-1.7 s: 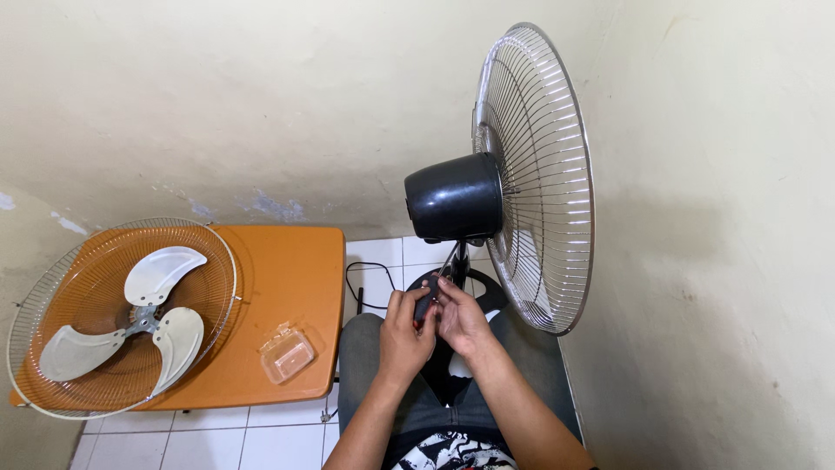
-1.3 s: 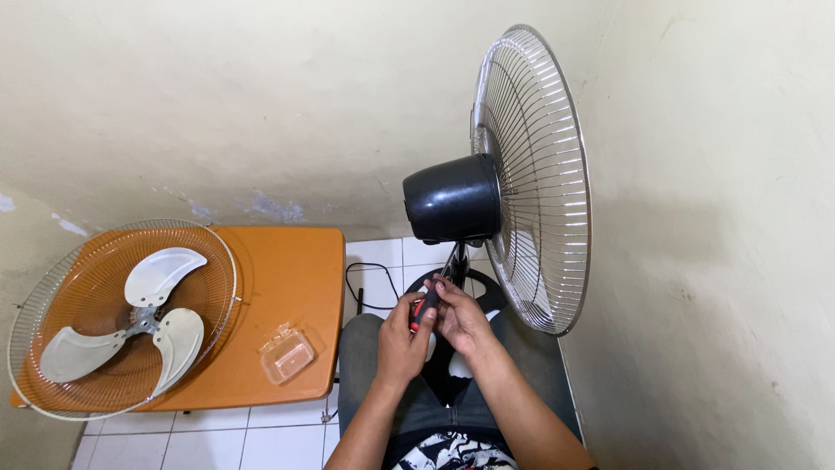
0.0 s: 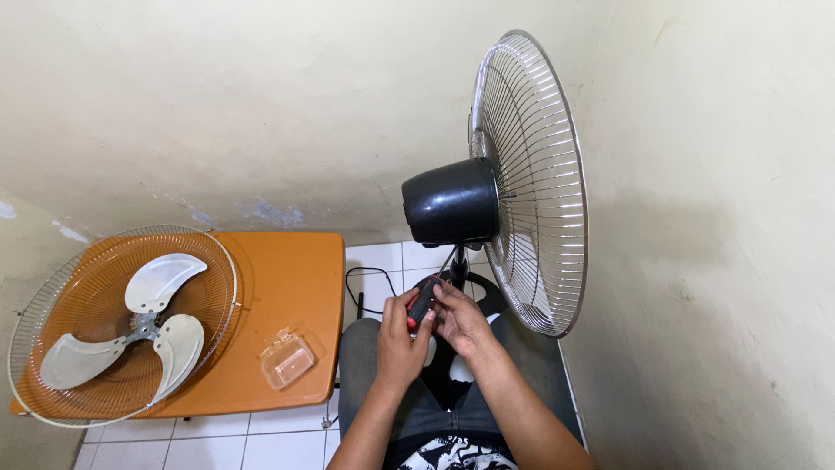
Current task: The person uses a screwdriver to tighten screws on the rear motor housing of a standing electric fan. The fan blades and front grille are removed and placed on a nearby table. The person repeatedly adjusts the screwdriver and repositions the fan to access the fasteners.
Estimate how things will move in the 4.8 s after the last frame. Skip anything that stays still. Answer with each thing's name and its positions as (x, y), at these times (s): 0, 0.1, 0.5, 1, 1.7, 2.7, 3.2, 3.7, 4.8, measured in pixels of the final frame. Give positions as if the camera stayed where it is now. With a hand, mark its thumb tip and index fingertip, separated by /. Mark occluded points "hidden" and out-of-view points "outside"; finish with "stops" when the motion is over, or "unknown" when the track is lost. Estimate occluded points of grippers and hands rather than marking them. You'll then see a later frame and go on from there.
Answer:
red and black screwdriver: (429, 290) (430, 289) (430, 288) (430, 290) (429, 290) (417, 307) (422, 301) stops
left hand: (431, 312)/(415, 290) (420, 308)/(416, 294) (429, 314)/(429, 293) (431, 309)/(419, 289) (426, 304)/(419, 293) (428, 312)/(418, 293) (434, 302)/(425, 282) (429, 295)/(425, 281) (431, 306)/(424, 285)
right hand: (438, 287)/(433, 282) (436, 290)/(431, 280) (435, 284)/(430, 278) (439, 289)/(429, 277) (437, 291)/(419, 284) (414, 249)/(418, 205) (411, 225)/(416, 181) stops

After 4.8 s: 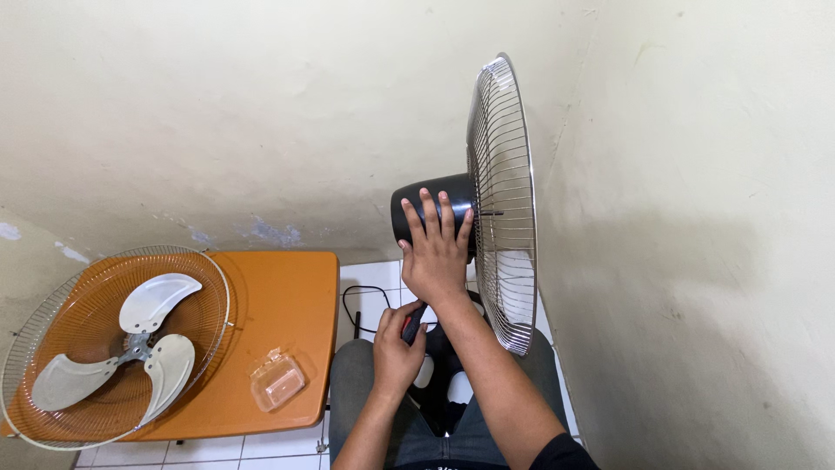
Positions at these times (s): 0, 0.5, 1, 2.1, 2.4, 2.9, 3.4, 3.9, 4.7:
red and black screwdriver: (415, 317) (419, 318) (418, 317) (376, 326) (331, 332) (278, 360) (248, 392) (267, 401) (262, 400)
black standing fan with rear grille: (457, 213) (455, 212) (453, 211) (462, 220) (462, 224) (472, 221) stops
small clear plastic box: (278, 381) (278, 381) (278, 381) (278, 381) (278, 381) (278, 381) (294, 382) (287, 375) (290, 370)
left hand: (424, 323)/(417, 302) (431, 324)/(420, 301) (426, 323)/(417, 302) (382, 336)/(369, 326) (343, 339)/(335, 320) (289, 363)/(282, 347) (260, 393)/(251, 382) (278, 402)/(267, 397) (271, 399)/(258, 384)
right hand: (405, 243)/(406, 200) (404, 243)/(406, 201) (404, 243)/(404, 201) (392, 254)/(406, 208) (384, 258)/(402, 216) (320, 310)/(325, 272) (283, 409)/(269, 374) (294, 416)/(275, 389) (293, 384)/(287, 364)

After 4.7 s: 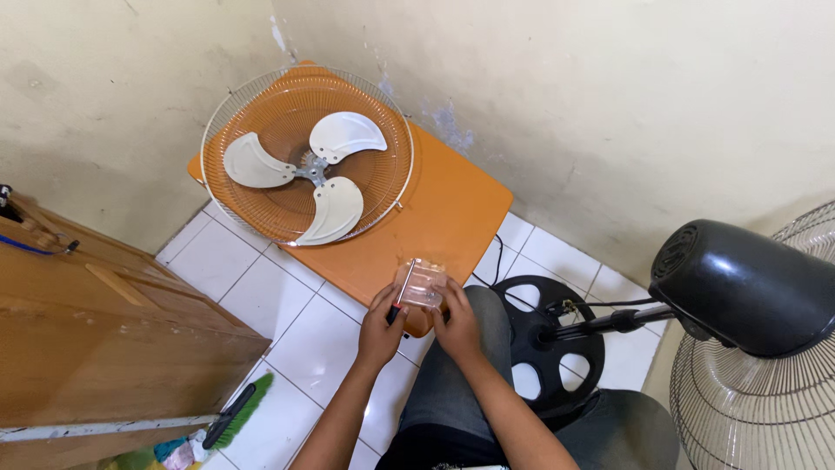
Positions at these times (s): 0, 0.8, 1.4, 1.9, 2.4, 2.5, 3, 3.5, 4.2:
red and black screwdriver: (397, 303) (403, 299) (407, 308) (397, 306) (444, 301) (473, 303) (576, 346) (619, 351) (626, 348)
black standing fan with rear grille: (775, 296) (775, 296) (775, 296) (775, 296) (775, 296) (775, 296) (738, 288) (731, 284) (730, 283)
left hand: (405, 308)/(398, 285) (411, 306)/(402, 279) (414, 313)/(405, 288) (407, 311)/(397, 296) (443, 316)/(446, 283) (469, 321)/(469, 286) (561, 366)/(570, 336) (606, 365)/(616, 337) (613, 363)/(627, 336)
right hand: (430, 307)/(436, 286) (430, 305)/(448, 273) (429, 316)/(433, 284) (436, 317)/(444, 285) (514, 303)/(520, 284) (567, 296)/(574, 282) (752, 305)/(770, 273) (749, 304)/(779, 265) (748, 300)/(764, 260)

